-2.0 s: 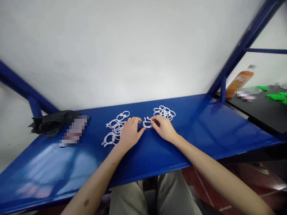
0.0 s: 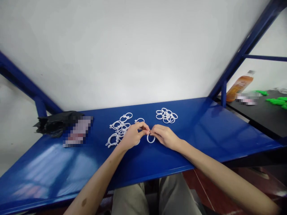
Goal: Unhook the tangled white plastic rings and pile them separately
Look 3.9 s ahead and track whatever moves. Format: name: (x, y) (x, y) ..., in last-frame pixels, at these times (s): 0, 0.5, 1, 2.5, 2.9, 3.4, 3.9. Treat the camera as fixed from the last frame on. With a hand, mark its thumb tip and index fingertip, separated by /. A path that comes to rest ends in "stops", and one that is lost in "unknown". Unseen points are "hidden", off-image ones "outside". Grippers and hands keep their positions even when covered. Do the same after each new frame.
white plastic ring: (151, 138) (149, 130) (147, 128) hidden hidden hidden hidden
white plastic ring: (140, 121) (140, 121) (140, 121) (151, 125) (151, 128) (151, 135) (148, 129)
left hand: (148, 131)/(149, 132) (146, 125)/(146, 127) (144, 122)/(141, 128) (148, 126)/(147, 125) (147, 125)/(147, 122) (147, 131)/(148, 132) (146, 124)/(143, 127)
right hand: (152, 134)/(150, 137) (151, 128)/(147, 128) (150, 129)/(147, 127) (154, 122)/(154, 122) (152, 124)/(153, 126) (152, 130)/(153, 134) (149, 132)/(149, 129)

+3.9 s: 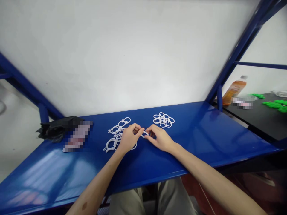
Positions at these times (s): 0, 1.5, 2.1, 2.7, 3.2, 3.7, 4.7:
white plastic ring: hidden (146, 130) (147, 129) (149, 130) (146, 132) (144, 135) (166, 117)
white plastic ring: hidden (141, 136) (143, 133) (138, 129) hidden hidden (137, 135)
left hand: (143, 128)/(141, 131) (145, 132)/(143, 130) (147, 135)/(146, 128) (138, 129)/(138, 130) (142, 130)/(143, 132) (140, 131)/(141, 135) (134, 137)/(141, 133)
right hand: (145, 136)/(146, 133) (147, 129)/(145, 125) (148, 125)/(146, 125) (150, 125)/(150, 127) (147, 128)/(148, 130) (145, 134)/(146, 136) (164, 113)/(164, 114)

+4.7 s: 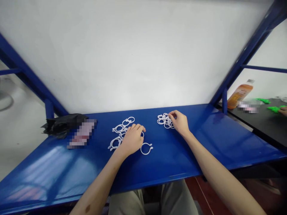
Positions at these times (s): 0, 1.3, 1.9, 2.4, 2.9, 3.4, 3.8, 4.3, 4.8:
white plastic ring: (141, 134) (146, 130) (149, 132) (166, 120) hidden hidden hidden hidden hidden
white plastic ring: (145, 149) (145, 149) (145, 149) (145, 149) (146, 144) (147, 143) (148, 142) (149, 134) (150, 138)
left hand: (139, 136)/(145, 133) (145, 125)/(144, 126) (146, 130)/(148, 134) (152, 141)/(150, 135) (150, 138)/(149, 142) (149, 138)/(149, 141) (150, 136)/(149, 139) (148, 130)/(147, 131) (148, 134)/(147, 137)
right hand: (169, 114)/(169, 115) (147, 138)/(148, 135) (150, 131)/(151, 134) (164, 119)/(163, 120) (166, 122)/(166, 123) (167, 122)/(167, 124) (167, 123)/(167, 123) (150, 131)/(150, 133) (150, 136)/(150, 139)

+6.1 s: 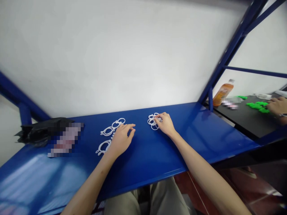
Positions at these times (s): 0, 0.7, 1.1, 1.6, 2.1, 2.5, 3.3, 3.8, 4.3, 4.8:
white plastic ring: hidden hidden hidden (126, 126) (139, 132) (144, 133) (139, 136) (139, 134) (138, 134) (139, 131)
left hand: (134, 129)/(135, 126) (125, 129)/(125, 127) (127, 131)/(128, 131) (127, 126)/(127, 124) (138, 133)/(139, 131) (139, 135)/(141, 134) (134, 131)/(136, 133) (136, 128)/(137, 130) (135, 129)/(138, 130) (137, 130)/(139, 126)
right hand: (155, 118)/(155, 118) (144, 131)/(144, 132) (138, 143)/(139, 142) (139, 139)/(138, 137) (141, 131)/(140, 132) (142, 129)/(142, 130) (140, 132)/(139, 132) (139, 131)/(141, 132) (139, 132)/(140, 135) (141, 128)/(142, 130)

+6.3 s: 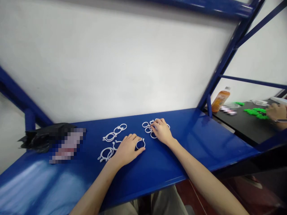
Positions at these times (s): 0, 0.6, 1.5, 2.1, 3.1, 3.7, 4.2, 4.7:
white plastic ring: (140, 145) (140, 145) (138, 137) (142, 142) (158, 125) hidden hidden hidden
white plastic ring: (123, 127) (123, 127) (123, 127) (123, 127) (123, 127) (125, 130) (141, 141) (142, 147)
white plastic ring: (117, 130) (117, 130) (117, 130) (117, 130) (117, 130) (121, 134) (134, 135) (128, 137)
left hand: (144, 147)/(142, 141) (144, 147)/(142, 141) (142, 139)/(138, 135) (137, 139)/(139, 144) (126, 133)/(124, 134) (126, 135)/(125, 138) (132, 132)/(131, 135) (127, 132)/(127, 133)
right hand: (151, 126)/(150, 126) (151, 121)/(151, 121) (140, 135)/(139, 131) (141, 140)/(143, 144) (155, 124)/(155, 125) (153, 127)/(152, 128) (143, 136)/(142, 132) (143, 143)/(142, 143)

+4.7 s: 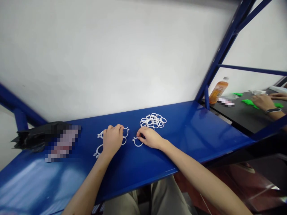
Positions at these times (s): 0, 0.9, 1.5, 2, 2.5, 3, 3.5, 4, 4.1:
white plastic ring: (139, 142) (137, 137) (158, 121) hidden hidden hidden hidden hidden hidden
white plastic ring: (124, 133) (125, 133) (126, 133) (125, 135) (130, 135) (131, 133) (133, 139) (151, 117) (151, 116)
left hand: (122, 128)/(123, 129) (134, 133)/(135, 137) (127, 135)/(129, 131) (129, 134)/(128, 131) (134, 132)/(135, 132) (135, 132)/(134, 132) (135, 132)/(136, 128) (113, 127)/(115, 124) (110, 131)/(110, 128)
right hand: (139, 138)/(138, 138) (138, 135)/(137, 137) (158, 122)/(157, 121) (157, 123)/(155, 123) (147, 128)/(146, 127) (140, 137)/(139, 134) (141, 135)/(136, 131) (150, 116)/(150, 117) (150, 114)/(151, 115)

